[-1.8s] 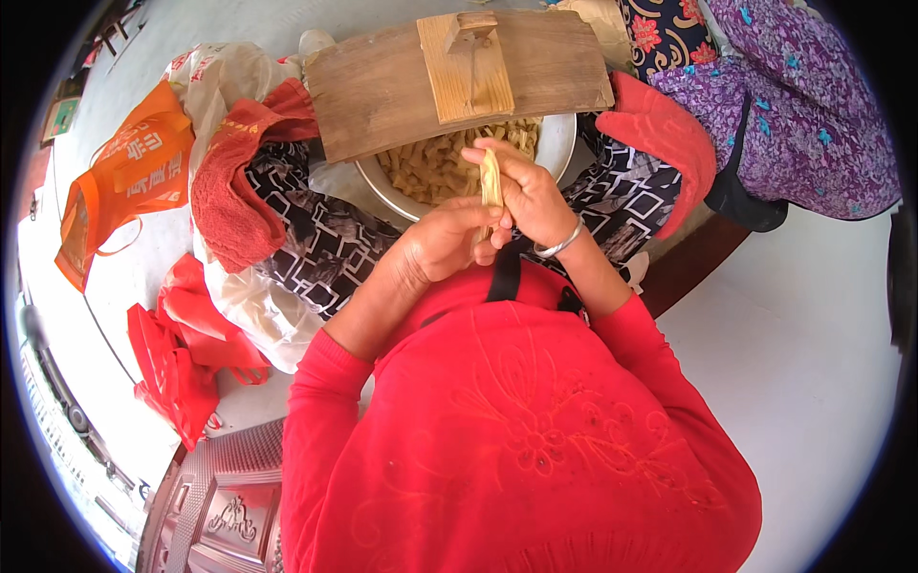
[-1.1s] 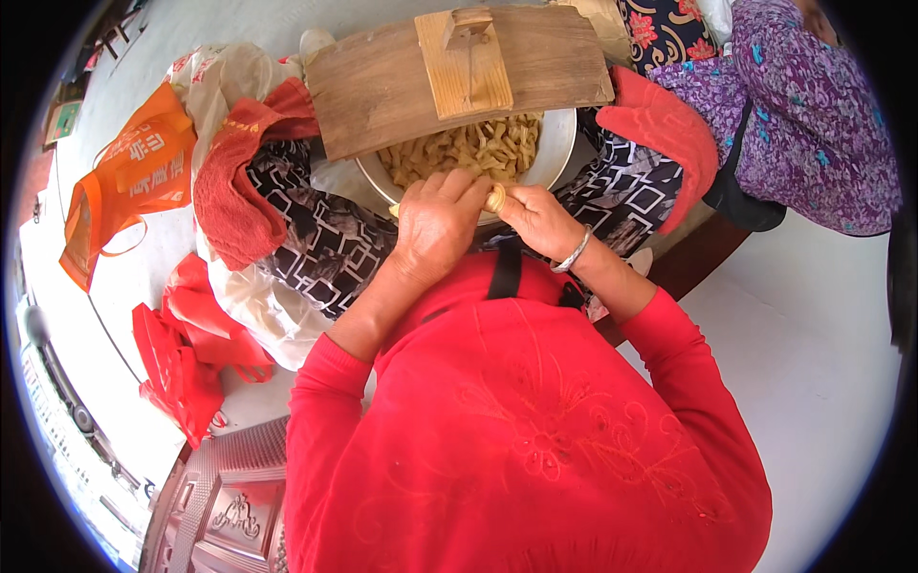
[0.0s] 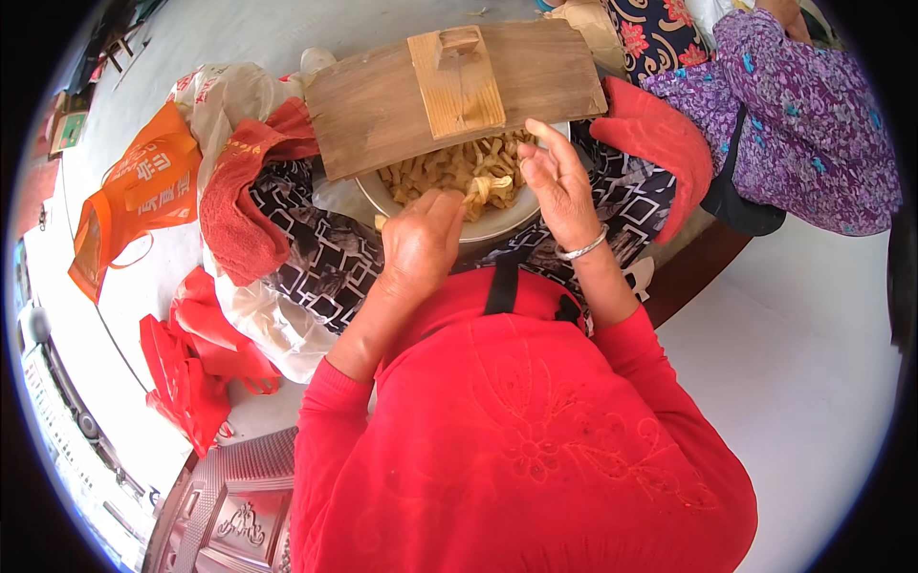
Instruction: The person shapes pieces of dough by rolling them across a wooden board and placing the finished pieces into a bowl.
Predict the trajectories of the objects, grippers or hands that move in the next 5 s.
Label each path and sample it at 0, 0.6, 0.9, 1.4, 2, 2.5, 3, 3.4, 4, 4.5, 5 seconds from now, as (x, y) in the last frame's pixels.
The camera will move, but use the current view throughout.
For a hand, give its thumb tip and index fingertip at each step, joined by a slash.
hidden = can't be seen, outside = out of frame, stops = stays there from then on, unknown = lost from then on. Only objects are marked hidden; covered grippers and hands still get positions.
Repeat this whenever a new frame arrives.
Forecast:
pale yellow dough strip: (483, 192) (492, 189) (494, 208) (494, 195) (456, 114) (467, 154) (490, 251) (492, 188) (488, 198) (475, 200) (489, 192)
left hand: (460, 208)/(459, 200) (461, 200)/(458, 199) (484, 212)/(481, 221) (479, 197)/(483, 212) (428, 114)/(429, 117) (464, 162)/(459, 163) (475, 195)/(489, 212) (486, 216)/(488, 218) (485, 205)/(481, 189) (452, 217)/(451, 214) (472, 195)/(470, 197)
right hand: (524, 161)/(521, 143) (543, 169)/(542, 145) (502, 216)/(511, 208) (517, 182)/(508, 181) (489, 112)/(487, 111) (486, 147)/(488, 131) (475, 246)/(448, 245) (489, 191)/(489, 185) (481, 209)/(473, 207) (507, 181)/(499, 159) (511, 184)/(504, 182)

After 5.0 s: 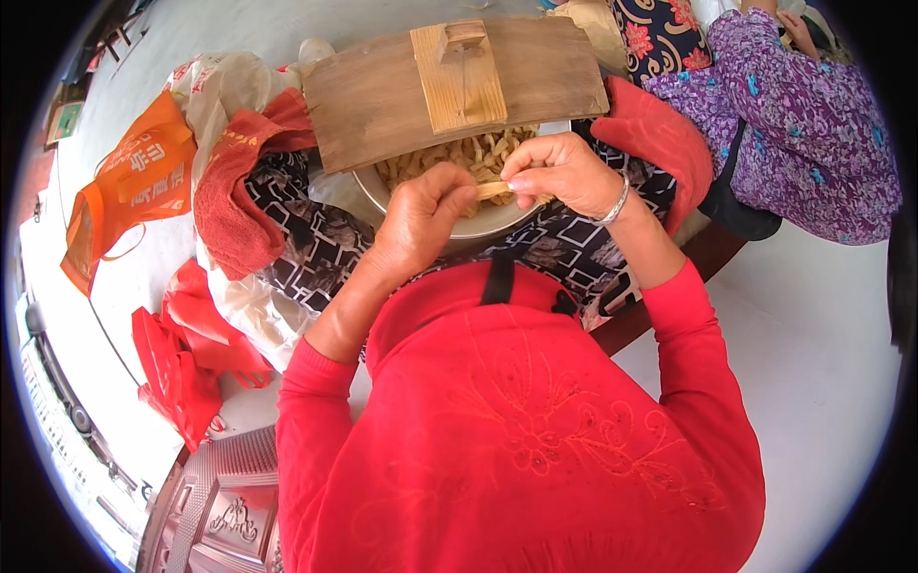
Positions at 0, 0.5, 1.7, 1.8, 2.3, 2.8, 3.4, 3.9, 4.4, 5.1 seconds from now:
pale yellow dough strip: (489, 189) (459, 105) (496, 154) (497, 151) (499, 188) (498, 165) (513, 207) (504, 187) (503, 186) (487, 144)
left hand: (472, 191)/(470, 193) (432, 102)/(433, 107) (505, 181)/(508, 161) (504, 176)/(505, 166) (478, 194)/(488, 171) (492, 168)/(491, 170) (492, 217)/(502, 230) (503, 209)/(500, 184) (476, 198)/(479, 186) (474, 150)/(477, 153)
right hand: (512, 182)/(504, 180) (491, 99)/(487, 99) (493, 149)/(481, 130) (497, 149)/(487, 129) (493, 184)/(481, 200) (501, 182)/(494, 172) (531, 191)/(523, 189) (521, 168)/(510, 164) (522, 184)/(522, 184) (506, 138)/(499, 143)

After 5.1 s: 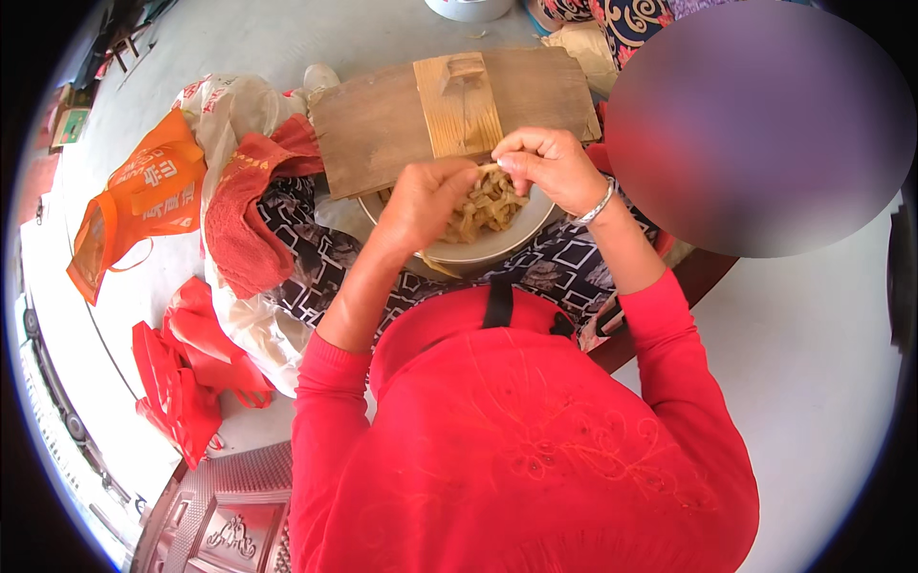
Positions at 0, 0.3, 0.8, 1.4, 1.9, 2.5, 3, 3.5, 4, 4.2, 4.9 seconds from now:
pale yellow dough strip: (485, 169) (458, 129) (458, 159) (495, 177) (497, 201) (488, 202) (481, 207) (490, 221) (488, 232) (488, 237) (413, 189)
left hand: (473, 175)/(475, 177) (430, 127)/(434, 132) (442, 161)/(443, 164) (485, 196)/(497, 190) (475, 214)/(479, 207) (487, 210)/(473, 204) (465, 225)/(467, 224) (474, 226)/(467, 224) (476, 233)/(465, 243) (475, 238)/(466, 251) (427, 193)/(437, 189)
right hand: (503, 162)/(496, 167) (494, 122)/(493, 125) (471, 144)/(480, 145) (484, 174)/(467, 165) (495, 195)/(493, 196) (489, 213)/(484, 207) (503, 189)/(502, 177) (505, 231)/(519, 227) (492, 240)/(506, 223) (505, 244)/(513, 234) (440, 258)/(429, 237)

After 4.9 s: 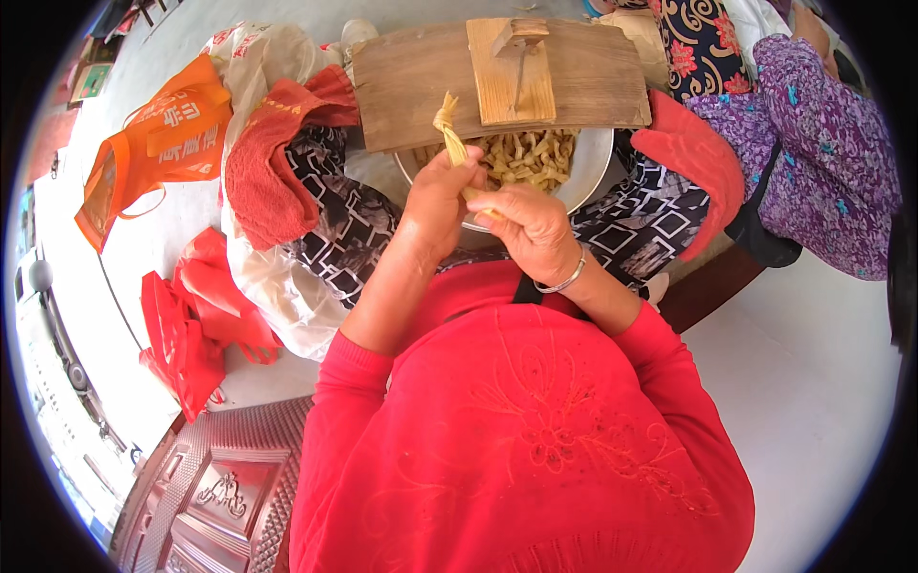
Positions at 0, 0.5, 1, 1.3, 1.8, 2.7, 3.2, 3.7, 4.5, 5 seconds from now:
pale yellow dough strip: (458, 152) (500, 175) (508, 171) (503, 175) (509, 182) (516, 198) (521, 201) (539, 214) (515, 88) (516, 87)
left hand: (470, 158)/(481, 155) (494, 183)/(483, 179) (509, 183)/(504, 174) (495, 177)/(494, 168) (491, 179)/(493, 157) (489, 195)/(469, 223) (510, 213)/(504, 191) (521, 223)/(510, 226) (488, 89)/(486, 85) (488, 80)/(488, 79)
right hand: (479, 227)/(471, 203) (517, 168)/(508, 171) (514, 157)/(513, 162) (506, 182)/(501, 177) (515, 183)/(510, 178) (555, 196)/(550, 197) (533, 175)/(523, 194) (545, 224)/(545, 216) (545, 93)/(542, 85) (543, 85)/(541, 77)

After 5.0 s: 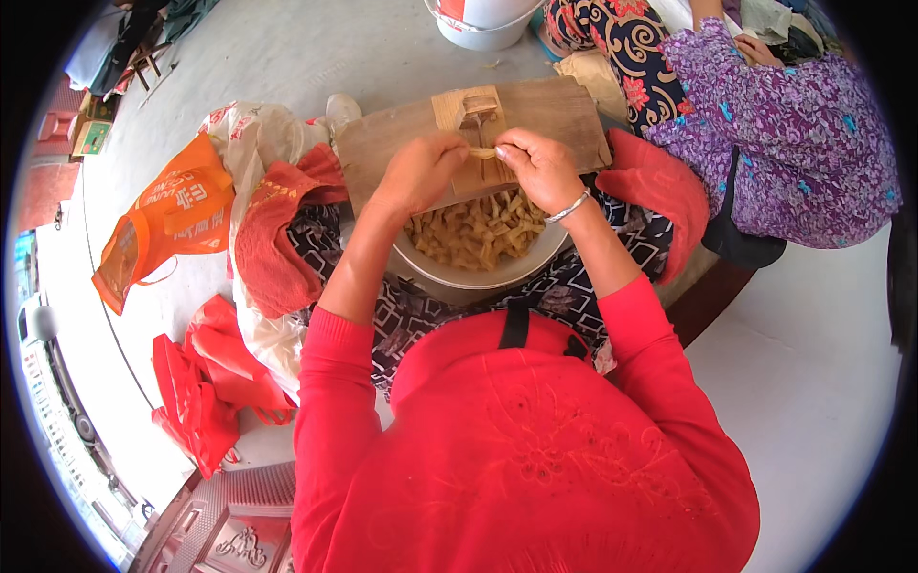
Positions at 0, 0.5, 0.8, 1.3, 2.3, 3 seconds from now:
pale yellow dough strip: (482, 153) (448, 206) (461, 222) hidden hidden hidden
left hand: (456, 151)/(457, 149) (435, 200)/(465, 192) (456, 232)/(467, 227) (402, 267)/(399, 268) (450, 256)/(444, 234) (470, 336)/(462, 336)
right hand: (505, 148)/(503, 141) (545, 178)/(517, 181) (512, 236)/(512, 214) (502, 258)/(505, 253) (488, 255)/(498, 257) (505, 302)/(492, 274)

